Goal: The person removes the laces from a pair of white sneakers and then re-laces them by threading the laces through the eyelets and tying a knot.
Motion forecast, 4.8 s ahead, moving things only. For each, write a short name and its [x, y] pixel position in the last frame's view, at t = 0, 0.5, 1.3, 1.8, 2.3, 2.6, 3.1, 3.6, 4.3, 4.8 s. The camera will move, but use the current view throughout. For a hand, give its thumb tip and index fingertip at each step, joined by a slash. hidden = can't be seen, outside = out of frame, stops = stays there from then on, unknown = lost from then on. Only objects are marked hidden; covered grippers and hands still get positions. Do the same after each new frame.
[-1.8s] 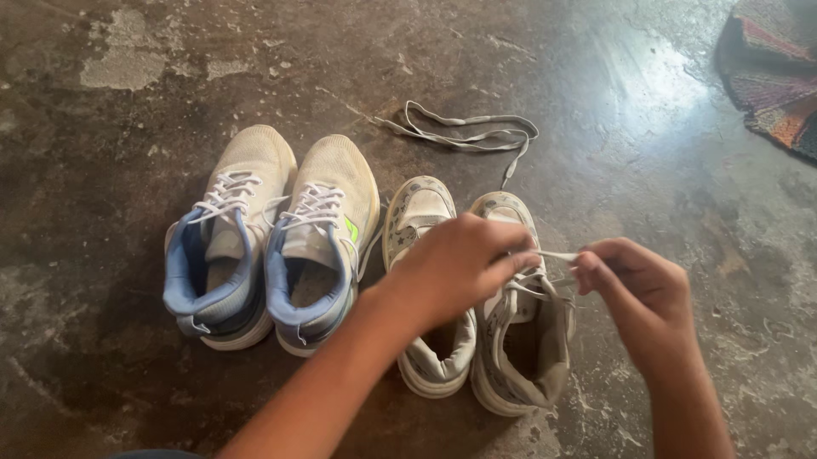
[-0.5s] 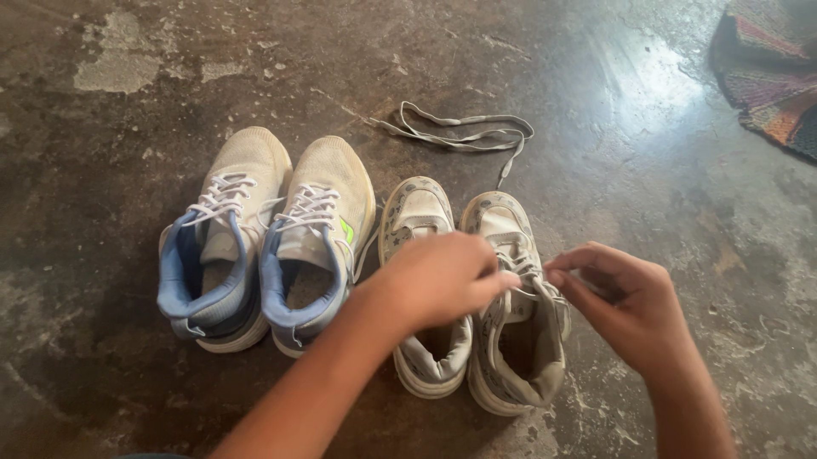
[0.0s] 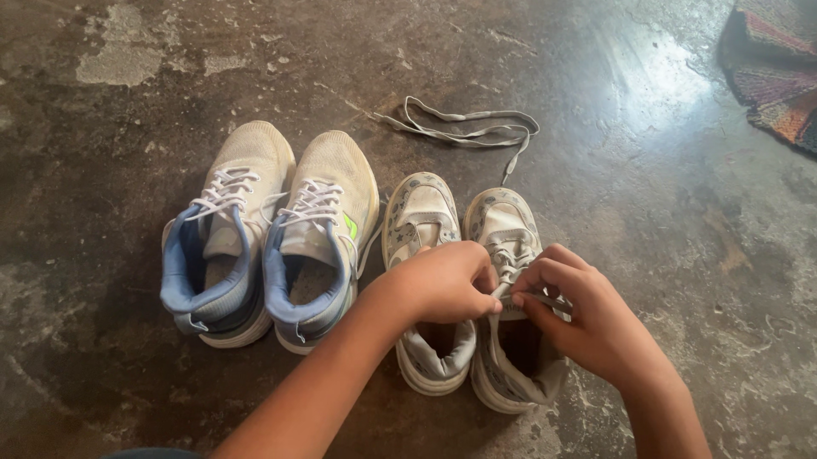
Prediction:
white sneaker shoelace: [511, 277] [506, 270] [512, 266] [507, 272] [491, 269] [482, 266] [506, 263] [508, 261] [511, 271] [530, 273]
left hand: [494, 312]/[483, 304] [475, 299]/[482, 299] [466, 249]/[450, 246] [481, 280]/[483, 275] [427, 242]/[418, 241] [405, 170]/[385, 129] [469, 294]/[457, 284] [481, 239]/[480, 234] [463, 205]/[465, 200] [482, 290]/[472, 278]
right hand: [515, 302]/[516, 297] [503, 312]/[509, 305] [538, 315]/[537, 273] [537, 322]/[524, 267] [538, 327]/[516, 265] [529, 329]/[528, 257] [528, 336]/[516, 244] [513, 337]/[516, 247] [604, 277]/[596, 269] [700, 241]/[699, 234]

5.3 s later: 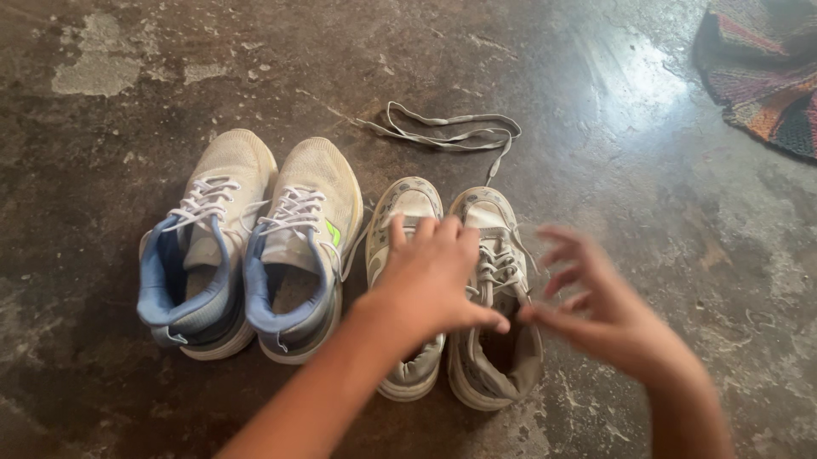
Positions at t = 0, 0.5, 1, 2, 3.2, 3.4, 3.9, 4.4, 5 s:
off-white flat shoelace: [449, 133] [449, 133] [449, 133] [449, 133] [449, 133] [449, 133] [450, 133] [439, 169] [464, 240]
white sneaker shoelace: [499, 265] [499, 265] [499, 265] [499, 265] [536, 270] [499, 270] stops
left hand: [503, 326]/[467, 238] [467, 287]/[467, 237] [476, 296]/[474, 244] [498, 301]/[493, 286] [513, 310]/[506, 277] [516, 305]/[507, 275] [512, 307]/[509, 277] [448, 178]/[472, 185] [259, 95]/[300, 107]
right hand: [528, 316]/[533, 242] [528, 286]/[535, 259] [540, 285]/[545, 257] [525, 287]/[536, 260] [545, 270]/[544, 239] [523, 214]/[522, 191] [497, 178]/[496, 167] [510, 289]/[501, 277] [704, 302]/[718, 286]

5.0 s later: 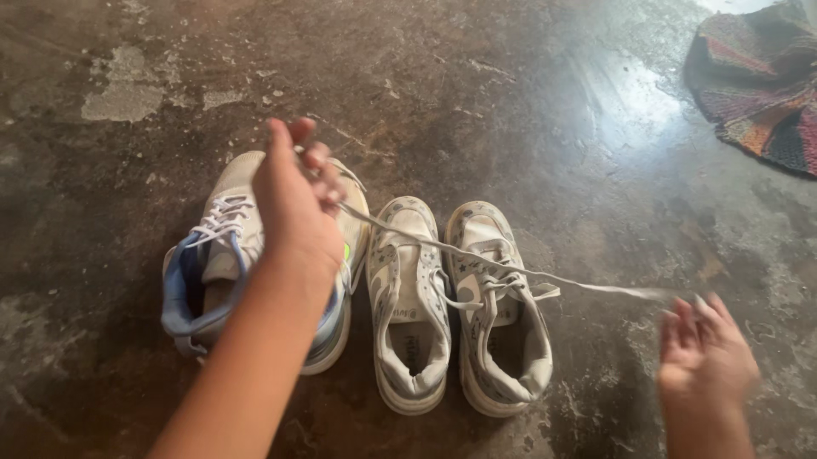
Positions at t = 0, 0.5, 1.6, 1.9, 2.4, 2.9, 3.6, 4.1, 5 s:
white and grey patterned sneaker (right foot): [495, 310] [495, 310] [491, 314] [509, 309] [519, 308] stops
white and grey patterned sneaker (left foot): [408, 306] [408, 306] [408, 306] [408, 306] [408, 306] [408, 306] [410, 315] [410, 344] [419, 341]
off-white flat shoelace: [466, 255] [515, 255] [544, 249] [549, 244] [551, 245] [551, 248] [563, 263] stops
left hand: [277, 124]/[314, 134] [501, 195]/[528, 207] [458, 192]/[470, 192] [461, 198]/[478, 196] [507, 267]/[502, 259] [487, 269]/[484, 261] [429, 276]/[411, 263] [444, 309]/[423, 302] [434, 303]/[433, 301]
right hand: [700, 314]/[714, 298] [512, 289]/[506, 268] [494, 316]/[500, 260] [522, 311]/[521, 251] [506, 284]/[512, 251] [491, 285]/[499, 241] [460, 303]/[453, 285] [462, 309]/[460, 297] [463, 302]/[455, 292]

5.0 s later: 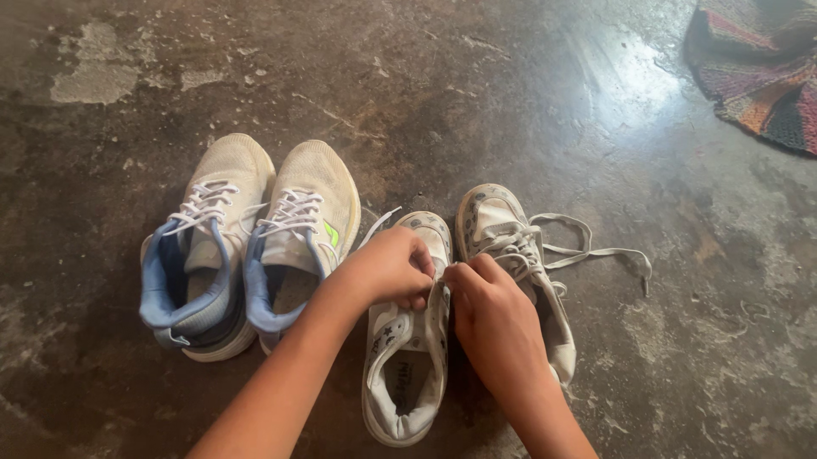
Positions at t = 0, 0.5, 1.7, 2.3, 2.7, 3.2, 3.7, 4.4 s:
off-white flat shoelace: [559, 242] [559, 243] [555, 242] [554, 242] [556, 242] [528, 242] [527, 244] [610, 230]
left hand: [427, 288]/[425, 285] [427, 280]/[426, 282] [418, 259]/[405, 266] [431, 282]/[429, 276] [435, 274]/[429, 268] [399, 212]/[389, 209] [415, 170]/[414, 168] [425, 269]/[421, 264]
right hand: [455, 286]/[447, 276] [449, 288]/[448, 274] [437, 298]/[458, 296] [444, 296]/[460, 302] [446, 294]/[465, 303] [456, 291]/[474, 302] [445, 288]/[468, 253] [707, 222]/[730, 182]

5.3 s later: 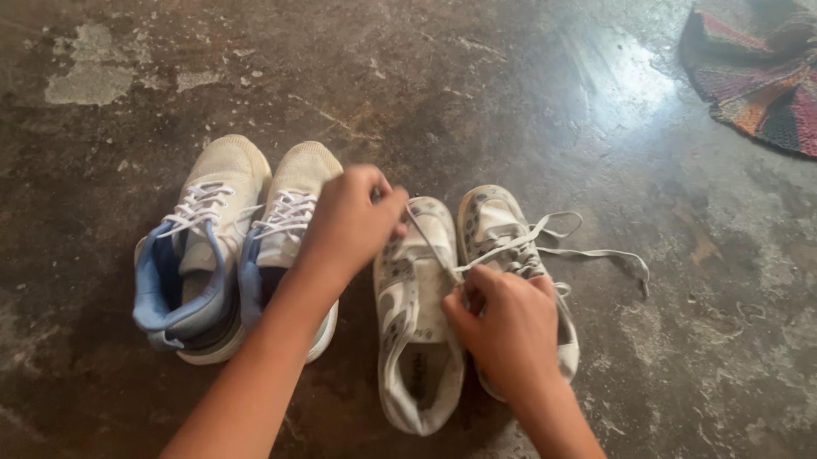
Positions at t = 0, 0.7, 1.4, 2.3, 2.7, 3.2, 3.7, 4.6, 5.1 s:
white and grey patterned sneaker (left foot): [419, 315] [424, 310] [426, 311] [426, 313] [426, 313] [426, 315] [436, 313] stops
off-white flat shoelace: [511, 245] [489, 249] [489, 251] [483, 242] [467, 246] [454, 264] [456, 261] [552, 205] [511, 258]
left hand: [401, 192]/[390, 208] [392, 149]/[396, 155] [425, 153]/[437, 161] [469, 237]/[466, 233] [430, 153]/[445, 172] [328, 105]/[336, 118] [332, 94]/[330, 107] [466, 201]/[460, 227] [477, 254]/[468, 260]
right hand: [453, 293]/[470, 297] [459, 277]/[476, 294] [460, 274]/[477, 292] [449, 285]/[488, 215] [457, 281]/[472, 254] [462, 292]/[480, 294] [467, 289]/[486, 293] [647, 216]/[631, 213] [484, 253]/[503, 213]

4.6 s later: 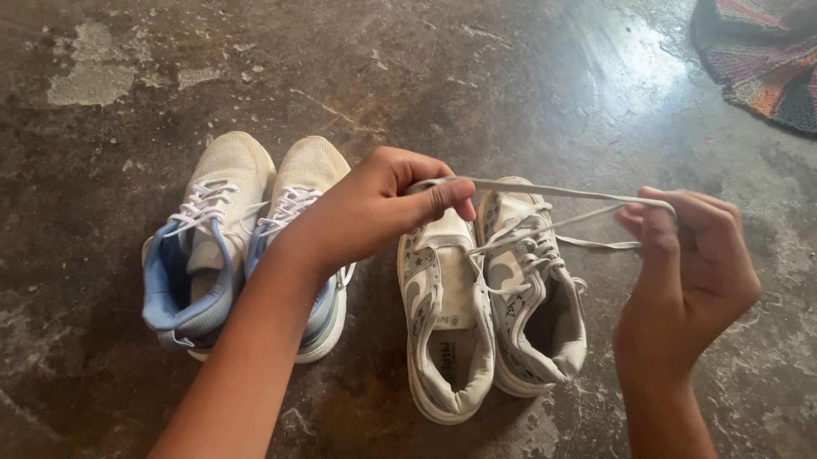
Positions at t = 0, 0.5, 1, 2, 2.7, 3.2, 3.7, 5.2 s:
off-white flat shoelace: [562, 195] [519, 250] [479, 244] [492, 244] [469, 223] [518, 227] [499, 234] [528, 217]
left hand: [474, 194]/[467, 220] [485, 247]/[475, 254] [424, 159]/[396, 202] [468, 204]/[459, 231] [296, 36]/[334, 70] [470, 181]/[464, 180] [469, 205]/[468, 204] [416, 257]/[418, 260]
right hand: [662, 204]/[645, 202] [492, 247]/[511, 205] [463, 279]/[484, 283] [481, 267]/[505, 240] [520, 245]/[523, 242] [568, 240]/[594, 192] [502, 246]/[503, 230] [443, 256]/[444, 252]

